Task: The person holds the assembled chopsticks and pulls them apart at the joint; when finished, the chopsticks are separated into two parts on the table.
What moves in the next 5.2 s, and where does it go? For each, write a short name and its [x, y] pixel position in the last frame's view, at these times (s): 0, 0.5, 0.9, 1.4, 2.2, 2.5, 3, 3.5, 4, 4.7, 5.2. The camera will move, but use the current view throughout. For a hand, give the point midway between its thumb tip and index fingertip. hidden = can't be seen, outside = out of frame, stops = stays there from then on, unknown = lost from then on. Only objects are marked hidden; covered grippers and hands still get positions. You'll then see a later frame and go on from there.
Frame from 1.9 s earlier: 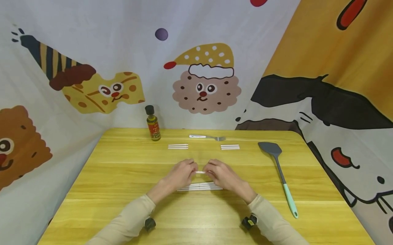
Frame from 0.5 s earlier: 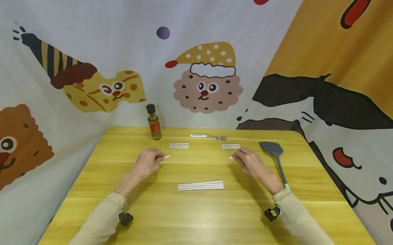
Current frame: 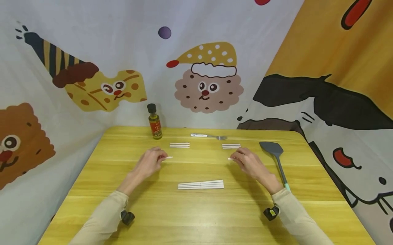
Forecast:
white chopstick tip half: [165, 158] [167, 158] [169, 157] [171, 155] [173, 155] [176, 154] [177, 152] [178, 152] [179, 150] [180, 150] [182, 149]
white chopstick handle half: [235, 160] [237, 158] [237, 156] [235, 154] [232, 154] [231, 153] [231, 153] [230, 151] stops
left hand: [165, 159] [167, 159] [170, 158] [172, 156] [174, 156] [176, 155] [178, 153] [179, 151] [179, 150] [180, 150] [182, 149]
right hand: [233, 159] [235, 158] [236, 157] [234, 154] [229, 154] [228, 154] [228, 152] [229, 151] [228, 150] [229, 150] [225, 159]

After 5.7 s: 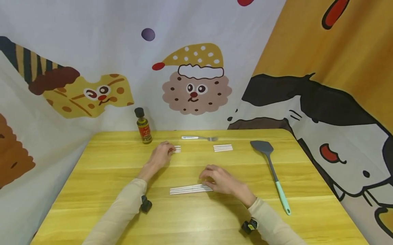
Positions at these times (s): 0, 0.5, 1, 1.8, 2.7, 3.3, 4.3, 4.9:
white chopstick tip half: [182, 187] [182, 187] [182, 187] [185, 184] [186, 175] [187, 170] [148, 160] [160, 162]
white chopstick handle half: [201, 184] [201, 184] [201, 184] [201, 183] [202, 175] [202, 170] [237, 163] [225, 164]
left hand: [174, 152] [177, 164] [187, 180] [190, 185] [191, 178] [191, 172] [152, 159] [162, 161]
right hand: [202, 182] [197, 185] [196, 185] [197, 184] [199, 176] [200, 171] [234, 162] [224, 164]

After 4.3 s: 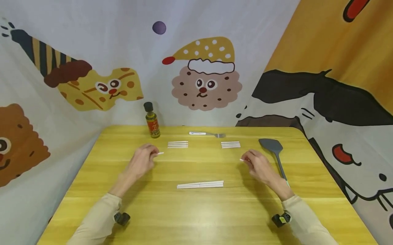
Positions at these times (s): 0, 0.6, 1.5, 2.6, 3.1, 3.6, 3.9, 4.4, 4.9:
white chopstick tip half: [156, 154] [167, 157] [169, 158] [167, 153] [170, 152] [174, 151] [175, 151] stops
white chopstick handle half: [246, 161] [234, 161] [235, 163] [236, 157] [233, 154] [231, 152] [230, 151] stops
left hand: [160, 154] [170, 156] [169, 159] [167, 154] [170, 152] [174, 152] [175, 152] stops
right hand: [242, 160] [232, 161] [233, 163] [236, 156] [233, 154] [231, 152] stops

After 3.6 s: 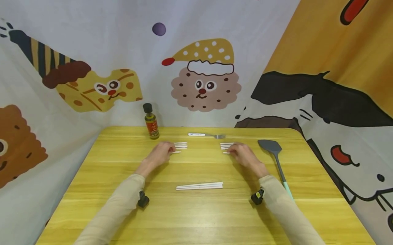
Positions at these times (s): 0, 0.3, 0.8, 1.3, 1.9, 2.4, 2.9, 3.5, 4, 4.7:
left hand: [173, 153] [175, 153] [176, 152] [176, 151] [180, 150] [181, 150] [184, 160] [192, 180] stops
right hand: [230, 153] [229, 153] [228, 151] [228, 151] [228, 151] [228, 151] [218, 163] [205, 182] stops

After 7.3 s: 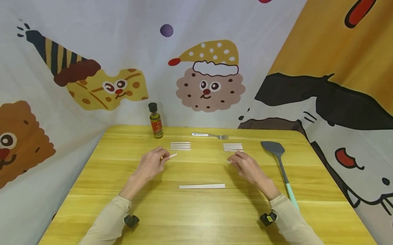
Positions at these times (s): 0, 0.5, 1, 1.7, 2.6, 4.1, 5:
white chopstick tip half: [169, 157] [170, 158] [173, 155] [176, 152] [179, 153] [183, 151] [183, 152]
white chopstick handle half: [234, 162] [235, 163] [238, 162] [237, 158] [232, 155] stops
left hand: [170, 159] [169, 160] [172, 157] [175, 154] [179, 153] [182, 152] [183, 152]
right hand: [231, 162] [233, 163] [236, 161] [236, 157] [231, 154] [231, 153] [226, 160]

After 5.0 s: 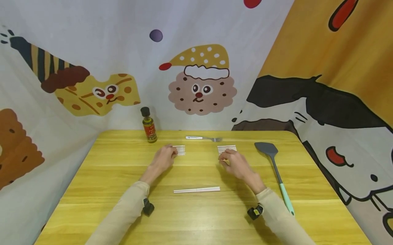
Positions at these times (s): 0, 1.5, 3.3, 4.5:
white chopstick tip half: [185, 190] [188, 186] hidden [165, 167]
white chopstick handle half: [208, 188] [206, 185] [232, 167] [230, 168]
left hand: [177, 156] [189, 188] unknown
right hand: [220, 162] [205, 185] [232, 167] [229, 169]

